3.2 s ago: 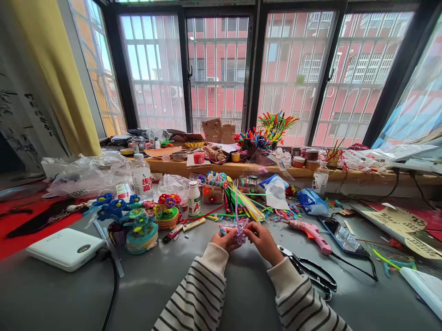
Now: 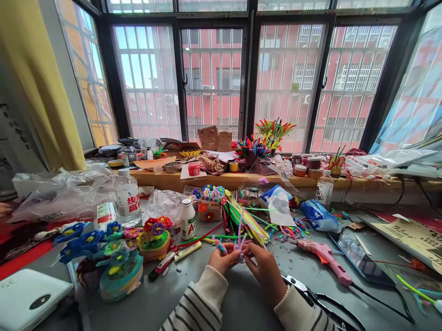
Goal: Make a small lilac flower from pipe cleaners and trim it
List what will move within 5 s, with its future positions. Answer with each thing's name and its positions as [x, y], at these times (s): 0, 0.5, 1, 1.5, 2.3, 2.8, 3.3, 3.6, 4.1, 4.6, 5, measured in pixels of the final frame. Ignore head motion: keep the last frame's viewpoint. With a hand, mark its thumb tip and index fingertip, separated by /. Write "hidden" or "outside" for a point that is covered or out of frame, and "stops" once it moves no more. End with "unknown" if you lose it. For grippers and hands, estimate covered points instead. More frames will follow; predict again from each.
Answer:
left hand: [241, 251]/[235, 247] [241, 250]/[239, 258] [242, 250]/[236, 256] [244, 252]/[237, 258] [243, 251]/[236, 258] [249, 260]/[242, 266] [244, 254]/[239, 257] [245, 255]/[240, 259] [245, 254]/[239, 259] [247, 255]/[239, 258] [240, 249]/[235, 255]
right hand: [245, 255]/[243, 259] [248, 256]/[244, 261] [247, 254]/[243, 256] [244, 255]/[245, 259] [250, 247]/[245, 254] [249, 249]/[248, 255] [249, 258]/[245, 254] [248, 259]/[246, 263] [247, 255]/[250, 263] [247, 251]/[251, 265] [249, 254]/[242, 251]

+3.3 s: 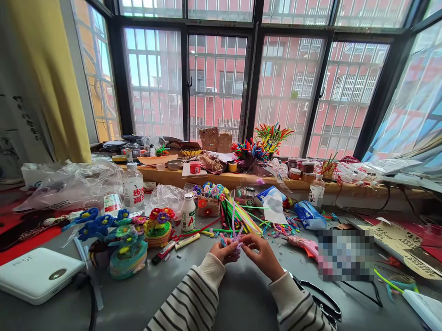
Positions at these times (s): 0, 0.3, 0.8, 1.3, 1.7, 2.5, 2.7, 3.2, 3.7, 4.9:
right hand: [243, 246]/[240, 243] [242, 248]/[241, 251] [242, 245]/[243, 251] [241, 241]/[244, 253] [243, 243]/[238, 240] [241, 247]/[238, 249] [240, 246]/[239, 249] [243, 245]/[241, 250] [241, 241]/[239, 247] [241, 239]/[239, 244]

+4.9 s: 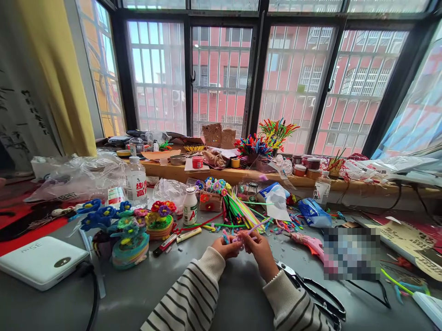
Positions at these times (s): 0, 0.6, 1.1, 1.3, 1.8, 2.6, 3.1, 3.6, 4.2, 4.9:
left hand: [242, 244]/[239, 244] [244, 248]/[236, 247] [236, 234]/[231, 242] [238, 235]/[234, 241] [239, 236]/[235, 240] [239, 236]/[235, 241] [237, 236]/[234, 240] [236, 236]/[234, 236] [238, 240]/[235, 240] [238, 241]/[235, 242]
right hand: [242, 233]/[240, 238] [246, 230]/[241, 237] [249, 229]/[243, 230] [248, 231]/[242, 232] [244, 234]/[242, 232] [242, 241]/[236, 245] [240, 244]/[235, 249] [243, 239]/[239, 235] [243, 239]/[240, 243] [243, 242]/[238, 245]

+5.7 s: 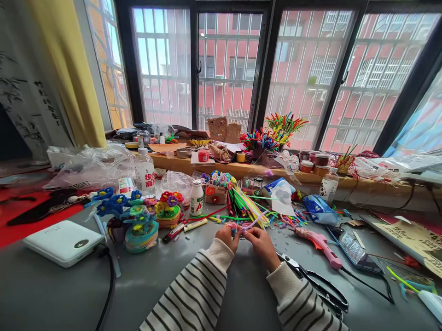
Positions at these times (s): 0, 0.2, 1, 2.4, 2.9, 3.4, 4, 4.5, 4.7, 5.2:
left hand: [242, 231]/[242, 232] [242, 230]/[241, 230] [243, 232]/[236, 226] [241, 226]/[232, 222] [243, 229]/[233, 224] [240, 228]/[231, 225] [241, 228]/[231, 225] [242, 229]/[231, 225] [241, 229]/[230, 225] [243, 232]/[228, 230]

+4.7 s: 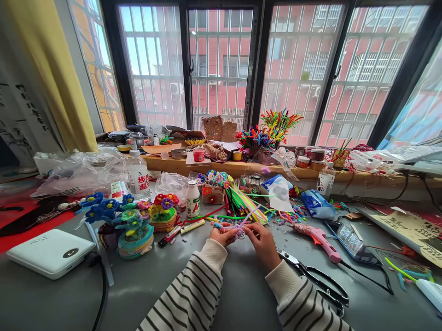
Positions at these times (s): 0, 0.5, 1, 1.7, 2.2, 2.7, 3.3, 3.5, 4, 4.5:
left hand: [239, 228]/[228, 225] [241, 231]/[226, 230] [243, 233]/[229, 228] [240, 230]/[231, 230] [242, 232]/[238, 235] [240, 228]/[227, 229] [238, 229]/[228, 230] [236, 229]/[231, 231] [243, 233]/[242, 239] [242, 227]/[227, 230]
right hand: [245, 229]/[242, 232] [244, 232]/[241, 236] [242, 233]/[243, 238] [241, 234]/[244, 238] [244, 231]/[246, 239] [246, 232]/[245, 232] [244, 233]/[240, 235] [242, 233]/[240, 235] [246, 231]/[248, 239] [245, 227]/[242, 232]

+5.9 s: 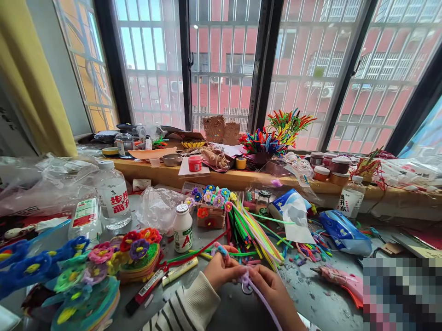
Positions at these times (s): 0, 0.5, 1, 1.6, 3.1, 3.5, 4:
lilac pipe cleaner flower: [246, 279] [244, 275] [245, 268] [235, 270] [248, 287] [250, 286] [259, 290]
left hand: [246, 272]/[236, 255] [245, 271]/[235, 257] [248, 265]/[232, 254] [238, 268]/[227, 258] [253, 285]/[245, 293] [254, 276]/[245, 287] [263, 279]/[255, 279]
right hand: [250, 271]/[250, 286] [249, 271]/[250, 284] [251, 267]/[241, 275] [243, 272]/[239, 286] [247, 274]/[251, 295] [252, 272]/[248, 288] [259, 269]/[252, 282]

